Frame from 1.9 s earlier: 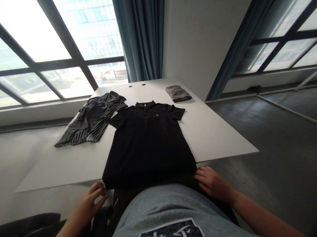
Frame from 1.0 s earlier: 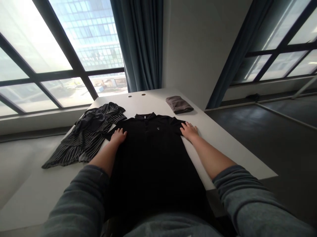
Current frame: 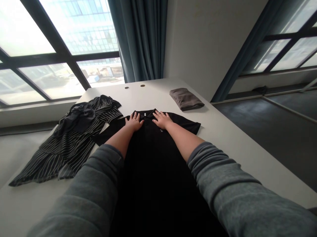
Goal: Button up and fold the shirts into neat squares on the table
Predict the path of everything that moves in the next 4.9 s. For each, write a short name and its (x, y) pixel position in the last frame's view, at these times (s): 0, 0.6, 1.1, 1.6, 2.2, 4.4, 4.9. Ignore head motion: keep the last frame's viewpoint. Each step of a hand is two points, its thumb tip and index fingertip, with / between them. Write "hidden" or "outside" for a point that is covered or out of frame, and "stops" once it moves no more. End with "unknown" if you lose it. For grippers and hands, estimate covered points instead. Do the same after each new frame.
black polo shirt: (155, 163) (156, 162) (154, 162) (154, 162) (152, 166) (154, 165) (150, 168)
left hand: (144, 119)/(140, 113) (137, 117)/(133, 112) (121, 122)/(119, 117) (120, 131)/(119, 124) (121, 159)/(124, 145) unknown
right hand: (152, 119)/(153, 113) (161, 114)/(164, 107) (173, 119)/(174, 114) (180, 125)/(178, 119) (178, 151)/(172, 138) (189, 123)/(190, 118) (138, 124)/(136, 123)

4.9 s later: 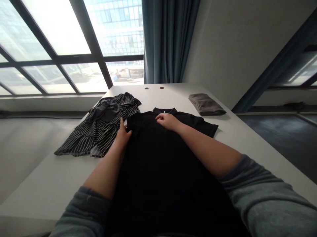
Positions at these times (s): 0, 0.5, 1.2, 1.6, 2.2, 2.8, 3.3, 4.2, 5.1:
black polo shirt: (164, 165) (154, 162) (155, 163) (157, 163) (161, 162) (163, 162) (162, 162) (158, 162) (171, 164)
left hand: (132, 131)/(121, 117) (130, 130)/(131, 127) (136, 131)/(130, 128) (131, 129)/(131, 127) (135, 135)/(137, 132) (135, 138)/(140, 134) (141, 135)/(143, 135) (144, 139)/(144, 131) (142, 139)/(141, 131)

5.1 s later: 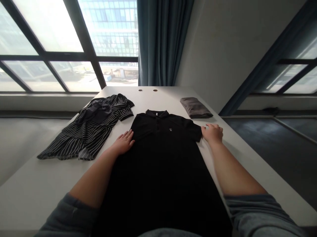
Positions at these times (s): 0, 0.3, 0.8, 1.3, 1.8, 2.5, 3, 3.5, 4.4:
left hand: (134, 140)/(133, 132) (132, 140)/(132, 132) (192, 144)/(188, 139) (198, 137)/(193, 137) (194, 135)/(189, 134) (172, 129)/(169, 126) (190, 142)/(189, 138) (192, 151)/(191, 140) (187, 143)/(181, 134)
right hand: (202, 125)/(204, 124) (199, 127)/(202, 127) (201, 123)/(200, 123) (198, 117)/(197, 118) (189, 117)/(190, 117) (175, 125)/(173, 126) (180, 126)/(178, 122) (172, 123)/(172, 117) (172, 123)/(173, 117)

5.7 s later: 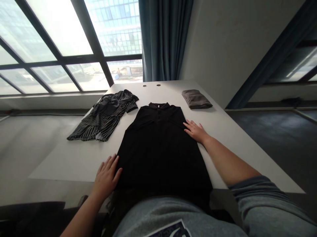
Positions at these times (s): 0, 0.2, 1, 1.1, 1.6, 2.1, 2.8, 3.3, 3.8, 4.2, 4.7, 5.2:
black polo shirt: (161, 146) (161, 146) (157, 147) (157, 147) (149, 150) (149, 150) (156, 150) (165, 148) (166, 150) stops
left hand: (119, 168)/(119, 157) (119, 169)/(119, 157) (112, 185)/(112, 186) (112, 188)/(114, 189) (110, 185)/(112, 186) (110, 187)/(113, 189) (116, 193)/(118, 194) (138, 200)/(141, 201) (155, 202)/(156, 198) (154, 181)/(157, 174) (157, 179)/(159, 161) (153, 163)/(155, 152)
right hand: (185, 130)/(182, 123) (189, 139)/(186, 131) (179, 134)/(178, 133) (168, 127)/(167, 126) (138, 118)/(136, 119) (139, 117)/(138, 118) (148, 110)/(147, 112) (158, 113)/(156, 115) (159, 117)/(157, 119) (152, 125)/(153, 119) (152, 126)/(153, 120) (160, 120)/(161, 115)

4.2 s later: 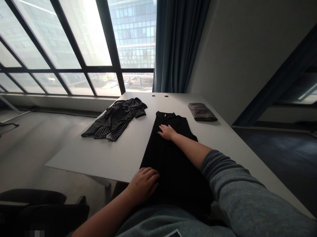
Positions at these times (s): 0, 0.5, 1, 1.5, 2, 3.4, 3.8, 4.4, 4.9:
black polo shirt: (171, 157) (172, 156) (171, 156) (171, 157) (170, 156) (169, 140) (169, 137) (166, 137) (165, 133)
left hand: (157, 184)/(160, 177) (159, 183)/(162, 166) (157, 166)/(159, 157) (165, 125)/(161, 120) (165, 119)/(160, 115) (197, 163)/(198, 167) (189, 158)/(187, 159) (182, 164)/(180, 164) (175, 167)/(168, 167)
right hand: (158, 132)/(159, 126) (158, 133)/(159, 127) (166, 128)/(167, 123) (181, 126)/(182, 122) (179, 121)/(180, 118) (177, 115)/(177, 114) (176, 112)/(177, 111) (173, 109)/(174, 109) unknown

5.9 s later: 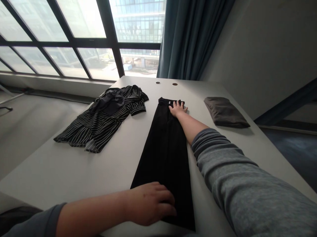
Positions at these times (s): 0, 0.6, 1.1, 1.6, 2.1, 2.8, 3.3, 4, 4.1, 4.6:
black polo shirt: (166, 149) (166, 148) (165, 149) (166, 150) (166, 153) (167, 175) (169, 171) (168, 149) stops
left hand: (169, 219)/(175, 214) (167, 214)/(179, 195) (145, 174)/(154, 164) (129, 193)/(138, 189) (126, 190)/(141, 191) (116, 232)/(140, 230) (132, 205)/(138, 199) (147, 154)/(144, 156) (148, 154)/(144, 155) (147, 152)/(146, 149)
right hand: (169, 106)/(174, 102) (169, 104)/(174, 100) (187, 176)/(179, 167) (194, 216)/(179, 204) (191, 211)/(176, 203) outside (202, 218)/(194, 209) (189, 163)/(188, 165) stops

